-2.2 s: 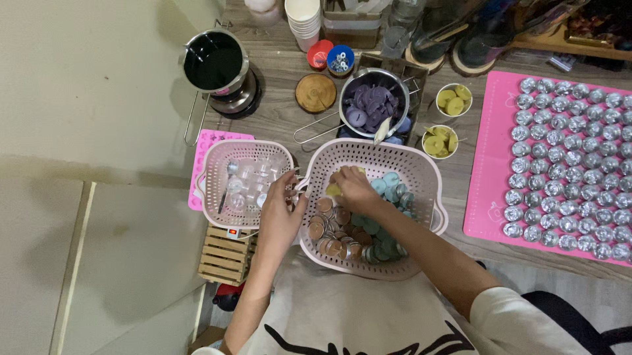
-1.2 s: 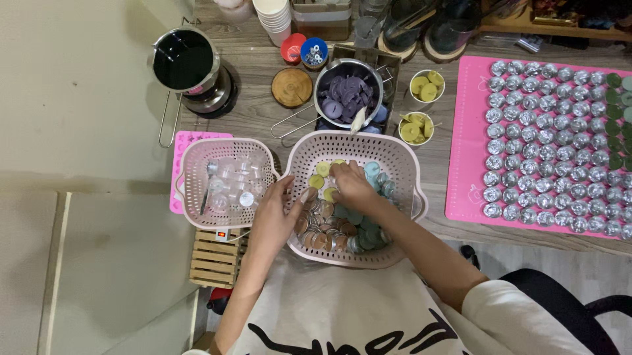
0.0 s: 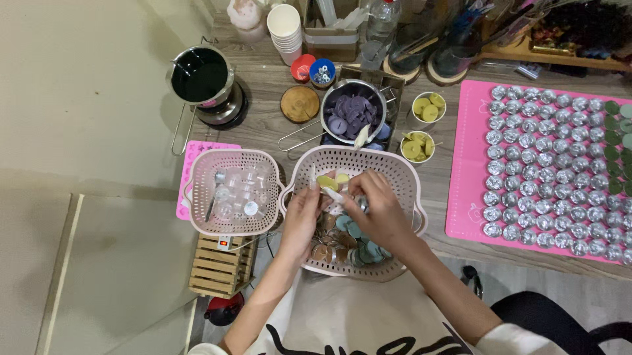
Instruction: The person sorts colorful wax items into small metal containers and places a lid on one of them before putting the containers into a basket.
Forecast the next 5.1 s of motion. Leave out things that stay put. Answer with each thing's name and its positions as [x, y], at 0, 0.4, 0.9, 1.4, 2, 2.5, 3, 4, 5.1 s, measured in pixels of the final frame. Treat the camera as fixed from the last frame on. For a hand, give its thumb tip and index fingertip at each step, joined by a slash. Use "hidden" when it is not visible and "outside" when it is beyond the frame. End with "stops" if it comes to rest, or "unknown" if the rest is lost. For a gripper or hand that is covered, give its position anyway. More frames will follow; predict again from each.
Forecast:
small silver tealight tin: [330, 200] [331, 196] [333, 192] [335, 187] [328, 187] [339, 189] [364, 195] [367, 184] [323, 177]
yellow wax disc: [327, 183] [334, 190] [389, 150] [436, 118] [411, 138] [409, 140] hidden hidden hidden
left hand: [312, 183]/[333, 178] [326, 188]/[339, 197] [330, 192]/[336, 194] [340, 201]/[330, 174] [334, 200]/[327, 175] [346, 203]/[338, 175] [370, 211]/[360, 181] [366, 197]/[368, 184] [315, 193]/[317, 174]
right hand: [344, 199]/[354, 192] [346, 199]/[345, 188] [348, 201]/[351, 203] [446, 118]/[446, 122] [416, 131]/[419, 139] [416, 132]/[419, 145] [384, 186]/[363, 198] [380, 185]/[360, 189] [340, 174]/[320, 180]

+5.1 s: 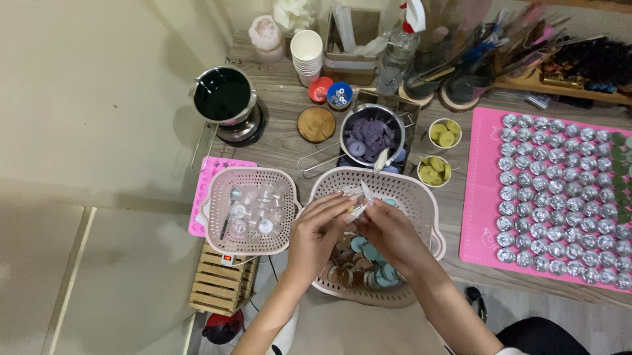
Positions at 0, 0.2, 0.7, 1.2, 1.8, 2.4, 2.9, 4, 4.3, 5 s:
small silver tealight tin: [355, 202] [347, 199] [337, 194] [426, 213] [490, 209] [494, 119] stops
left hand: [349, 218]/[353, 200] [336, 211]/[342, 196] [270, 165]/[283, 162] [210, 79]/[199, 70] [293, 106]/[291, 103] [386, 183]/[382, 165] [390, 182]/[385, 163] [345, 242]/[332, 223] [335, 225]/[330, 208] [334, 215]/[332, 200]
right hand: [371, 200]/[349, 204] [361, 199]/[342, 202] [348, 184]/[324, 198] [430, 218]/[426, 210] [497, 215]/[507, 200] [499, 125]/[524, 94] [492, 130]/[514, 112] [456, 196]/[467, 176] [383, 222]/[385, 205] [371, 224]/[375, 216]

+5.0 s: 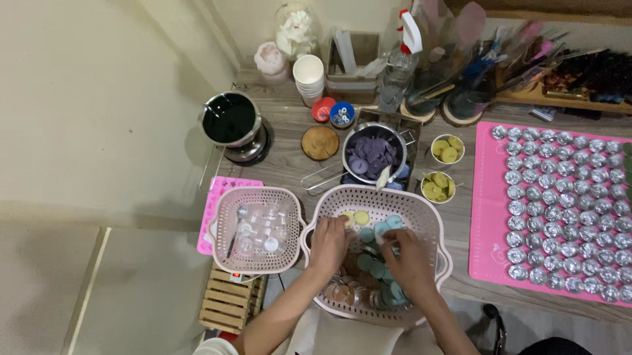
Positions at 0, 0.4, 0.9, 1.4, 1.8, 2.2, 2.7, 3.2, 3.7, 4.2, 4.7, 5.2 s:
small silver tealight tin: hidden [349, 228] [352, 229] [350, 225] [347, 222] [358, 214] [357, 217] [342, 222] [342, 220] [401, 207] [481, 207] [491, 152]
yellow wax disc: [351, 225] [354, 222] [355, 226] [362, 237] [439, 202] [464, 150] hidden hidden hidden hidden hidden hidden
left hand: [347, 234]/[344, 219] [336, 221]/[353, 223] [343, 228]/[359, 232] [362, 239]/[363, 229] [341, 220]/[348, 213] [350, 215]/[355, 202] [348, 215]/[354, 206] [334, 219]/[343, 210] [331, 219]/[342, 210] [393, 211]/[403, 190] [482, 223]/[474, 192] [462, 215]/[455, 199]
right hand: [383, 243]/[387, 235] [355, 230]/[362, 233] [361, 229]/[364, 236] [373, 241]/[369, 250] [450, 204]/[447, 216] [478, 148]/[470, 159] [444, 135]/[452, 139] [442, 144]/[449, 137] [442, 139]/[455, 131] [439, 209]/[430, 227] [501, 221]/[487, 225] [492, 153]/[484, 153]

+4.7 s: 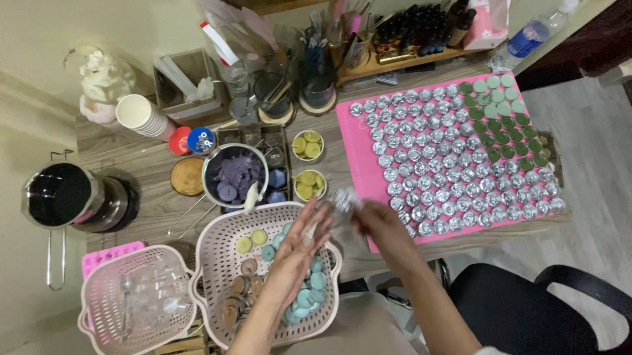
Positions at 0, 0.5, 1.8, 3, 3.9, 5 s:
small silver tealight tin: [344, 201] [363, 132] [367, 125] stops
yellow tealight candle: [244, 244] [244, 244] [244, 244] [256, 258] [246, 262] [231, 273]
left hand: [314, 236]/[315, 200] [300, 231]/[306, 209] [253, 272]/[240, 265] [253, 271]/[241, 253] [228, 268]/[237, 259] [216, 271]/[227, 264]
right hand: [360, 210]/[352, 217] [362, 134]/[356, 136] [386, 157]/[385, 156] [310, 229]/[311, 222] [339, 224]/[343, 213] [312, 200]/[326, 180]

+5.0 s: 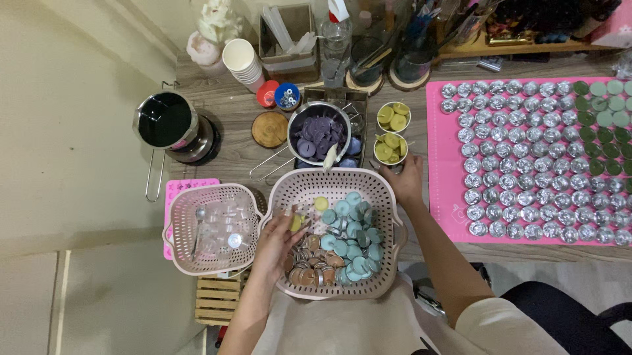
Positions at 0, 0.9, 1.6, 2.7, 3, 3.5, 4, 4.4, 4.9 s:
yellow tealight candle: [295, 223] [299, 215] [306, 221] [337, 196] [331, 198] [331, 200] [327, 203] [297, 208] [303, 208]
left hand: [287, 216]/[295, 213] [299, 218]/[303, 195] [322, 231]/[307, 200] [344, 203]/[342, 184] [328, 201]/[330, 188] [324, 205]/[326, 191] [327, 207]/[326, 190] [283, 206]/[304, 198] [287, 208]/[312, 199]
right hand: [382, 171]/[399, 153] [338, 207]/[332, 219] [318, 216]/[317, 229] [408, 173]/[399, 176] [422, 115]/[419, 118] [402, 112]/[402, 99] [404, 115]/[400, 96] [403, 108]/[409, 89] [329, 218]/[322, 190]

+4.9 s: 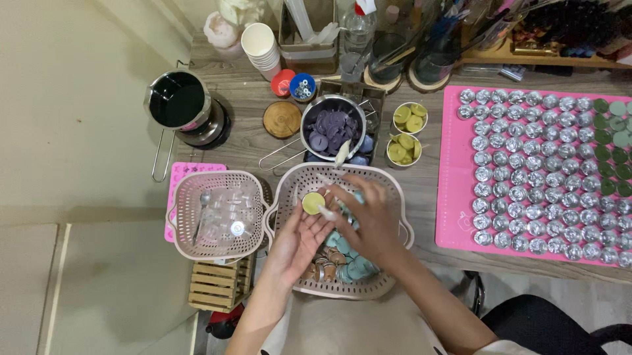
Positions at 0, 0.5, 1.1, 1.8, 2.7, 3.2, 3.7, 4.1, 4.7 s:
yellow tealight candle: [313, 203] [271, 213] [235, 219] [244, 210] [308, 234] [409, 218] [458, 111] [424, 111] [422, 95]
yellow tealight candle: [328, 198] [328, 198] [330, 197] [334, 196] [348, 216] [409, 214] [459, 114] [423, 112] [418, 102]
left hand: [296, 201]/[322, 195] [261, 217]/[273, 206] [226, 222]/[241, 210] [232, 210]/[251, 196] [321, 248]/[310, 212] [405, 240]/[400, 197] [380, 194]/[377, 180] [333, 222]/[329, 213] [229, 263]/[222, 265]
right hand: [338, 216]/[335, 186] [325, 214]/[332, 193] [318, 204]/[317, 182] [353, 183]/[318, 189] [349, 216]/[340, 208] [414, 212]/[396, 210] [457, 104]/[458, 108] [431, 99]/[432, 96] [432, 172]/[427, 173]

